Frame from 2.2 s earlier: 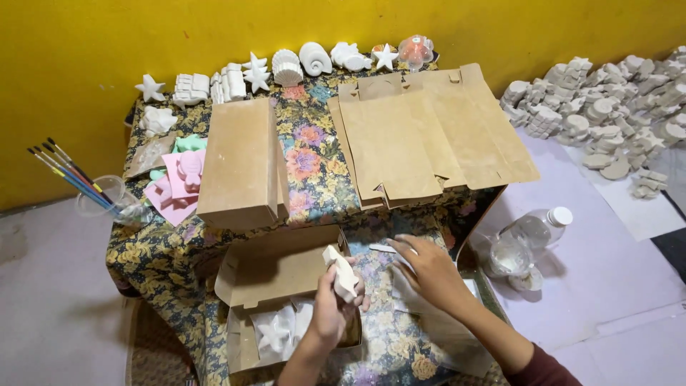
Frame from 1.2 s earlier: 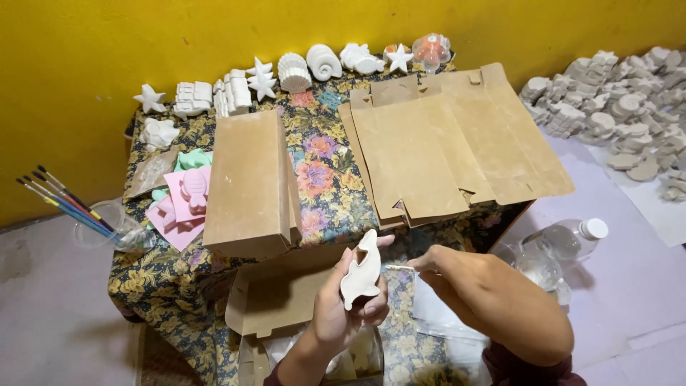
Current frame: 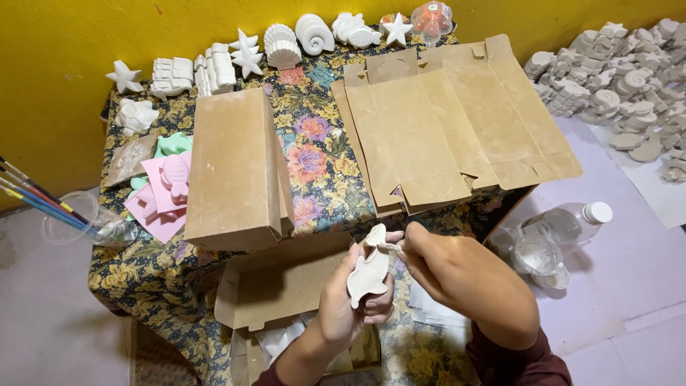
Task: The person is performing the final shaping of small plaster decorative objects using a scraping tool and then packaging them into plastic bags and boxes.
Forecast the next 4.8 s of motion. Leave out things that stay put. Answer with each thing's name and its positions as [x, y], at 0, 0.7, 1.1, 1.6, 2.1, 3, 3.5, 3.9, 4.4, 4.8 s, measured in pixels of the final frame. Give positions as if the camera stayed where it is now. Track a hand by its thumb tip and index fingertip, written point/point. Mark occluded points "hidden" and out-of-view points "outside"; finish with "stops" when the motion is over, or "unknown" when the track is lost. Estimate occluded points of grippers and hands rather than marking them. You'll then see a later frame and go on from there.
thin metal scraping tool: [392, 248] [392, 254] [395, 249] [382, 260] [367, 264] [372, 250] [376, 261] [380, 249] [388, 245] [388, 248]
left hand: [355, 244]/[403, 234] [363, 245]/[392, 274] [368, 247]/[400, 259] [353, 246]/[391, 229] [351, 249]/[387, 230] [350, 247]/[387, 227] [353, 246]/[390, 227] [359, 243]/[397, 225] [356, 245]/[394, 217] [364, 247]/[394, 262]
right hand: [400, 267]/[418, 261] [403, 266]/[417, 258] [404, 259]/[424, 255] [394, 272]/[395, 262] [376, 274]/[380, 262] [381, 266]/[390, 264] [386, 273]/[395, 265] [392, 258]/[398, 252] [400, 240]/[396, 240] [397, 243]/[392, 244]

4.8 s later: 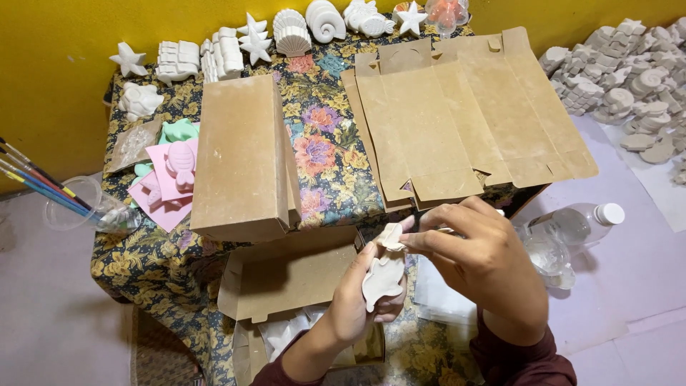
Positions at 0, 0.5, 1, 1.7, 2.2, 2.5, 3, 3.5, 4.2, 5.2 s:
white plaster dolphin figure: [385, 270] [387, 273] [387, 274] [384, 272] [378, 267] [375, 262] [376, 259] [383, 260] [376, 260] [387, 269]
thin metal scraping tool: [400, 246] [395, 247] [414, 235] [395, 242] [394, 259] [382, 270] [380, 272] [376, 286] [381, 266] [403, 233]
left hand: [373, 243]/[402, 260] [373, 245]/[402, 291] [373, 245]/[406, 266] [370, 244]/[404, 242] [362, 239]/[402, 218] [360, 238]/[394, 215] [362, 237]/[398, 214] [368, 239]/[407, 218] [362, 238]/[401, 218] [373, 243]/[405, 285]
right hand: [409, 240]/[404, 242] [403, 243]/[406, 242] [410, 236]/[421, 238] [406, 246]/[414, 244] [401, 263]/[409, 256] [389, 278]/[398, 276] [388, 280]/[391, 275] [392, 283]/[389, 286] [388, 276]/[402, 276] [391, 246]/[404, 222]

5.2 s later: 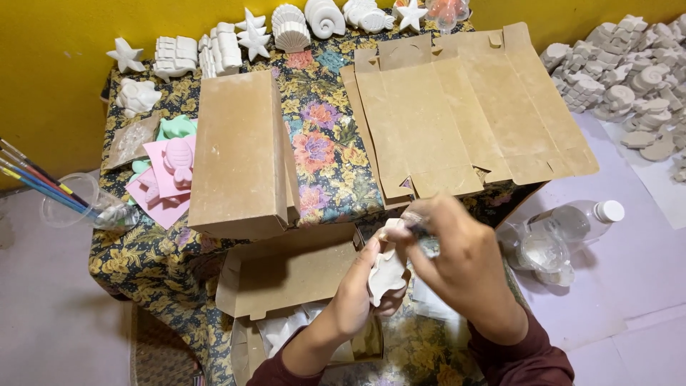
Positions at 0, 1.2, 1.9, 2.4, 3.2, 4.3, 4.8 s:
white plaster dolphin figure: [387, 267] [386, 251] [375, 242] stops
thin metal scraping tool: [403, 231] [421, 241] [411, 229] [409, 233] [409, 226] stops
left hand: [373, 241]/[405, 283] [383, 267]/[391, 213] [370, 254]/[389, 223] [369, 255]/[387, 225] [378, 255]/[387, 224] [376, 249]/[383, 221] [377, 249]/[382, 220]
right hand: [392, 244]/[404, 219] [408, 284]/[393, 217] [421, 233]/[419, 230] [420, 235]/[423, 242] [420, 231]/[419, 230] [409, 238]/[416, 235] [409, 238]/[422, 238]

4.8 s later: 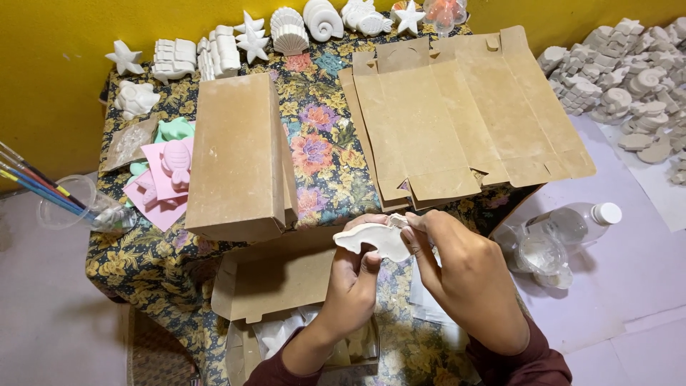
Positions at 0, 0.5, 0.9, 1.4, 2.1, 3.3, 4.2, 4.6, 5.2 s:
white plaster dolphin figure: [374, 239] [375, 239] [375, 239] [375, 237] [378, 236] [382, 260] stops
thin metal scraping tool: [403, 224] [404, 227] [413, 235] [408, 233] [405, 259] [398, 232] [391, 234] [407, 223] [402, 228]
left hand: [375, 250]/[381, 220] [373, 249]/[382, 220] [369, 251]/[377, 218] [369, 246]/[379, 217] [369, 245]/[384, 221] [364, 240]/[401, 264] [367, 239]/[407, 257] [369, 242]/[408, 257] [365, 241]/[402, 263]
right hand: [407, 238]/[420, 239] [409, 239]/[427, 247] [420, 241]/[434, 240] [416, 238]/[434, 247] [417, 245]/[425, 255] [411, 227]/[423, 234] [402, 233]/[414, 243] [412, 224]/[428, 233] [416, 231]/[427, 240]

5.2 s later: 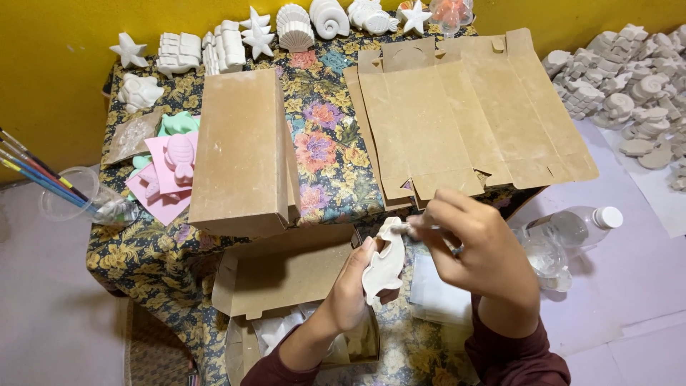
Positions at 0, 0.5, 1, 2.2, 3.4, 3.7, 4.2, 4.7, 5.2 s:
white plaster dolphin figure: [385, 263] [381, 264] [375, 260] [362, 262] [375, 268] [377, 269] [379, 261] [380, 250] [378, 252]
thin metal scraping tool: [405, 227] [404, 237] [406, 262] [394, 230] [409, 241] [410, 230] [402, 252] [392, 244] [397, 245]
left hand: [368, 240]/[404, 263] [366, 241]/[398, 264] [359, 239]/[395, 257] [355, 237]/[387, 255] [369, 244]/[398, 273] [369, 245]/[398, 272] [365, 242]/[390, 267] [374, 241]/[381, 265] [371, 240]/[377, 265]
right hand: [419, 230]/[431, 239] [419, 238]/[428, 247] [429, 258]/[429, 264] [398, 230]/[411, 234] [410, 243]/[426, 245] [414, 236]/[433, 242] [414, 248]/[432, 256] [401, 240]/[414, 250] [406, 245]/[424, 252]

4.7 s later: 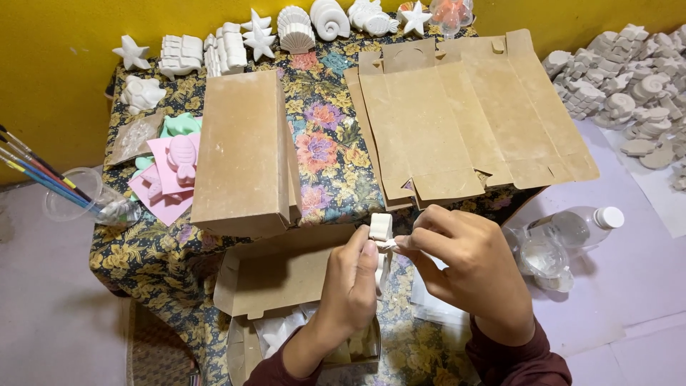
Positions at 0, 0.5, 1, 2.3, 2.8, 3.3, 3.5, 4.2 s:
thin metal scraping tool: [392, 244] [397, 246] [404, 234] [391, 239] [392, 229] [386, 246] [383, 248] [379, 251]
left hand: [374, 242]/[381, 265] [371, 241]/[378, 265] [363, 234]/[397, 245] [363, 237]/[396, 244] [363, 236]/[392, 248] [357, 233]/[380, 250] [358, 235]/[381, 250] [359, 235]/[383, 255]
right hand: [401, 241]/[414, 251] [406, 246]/[424, 253] [416, 238]/[428, 238] [400, 238]/[412, 246] [399, 235]/[414, 243] [396, 251]/[405, 259] [392, 251]/[403, 255] [392, 257]/[399, 263]

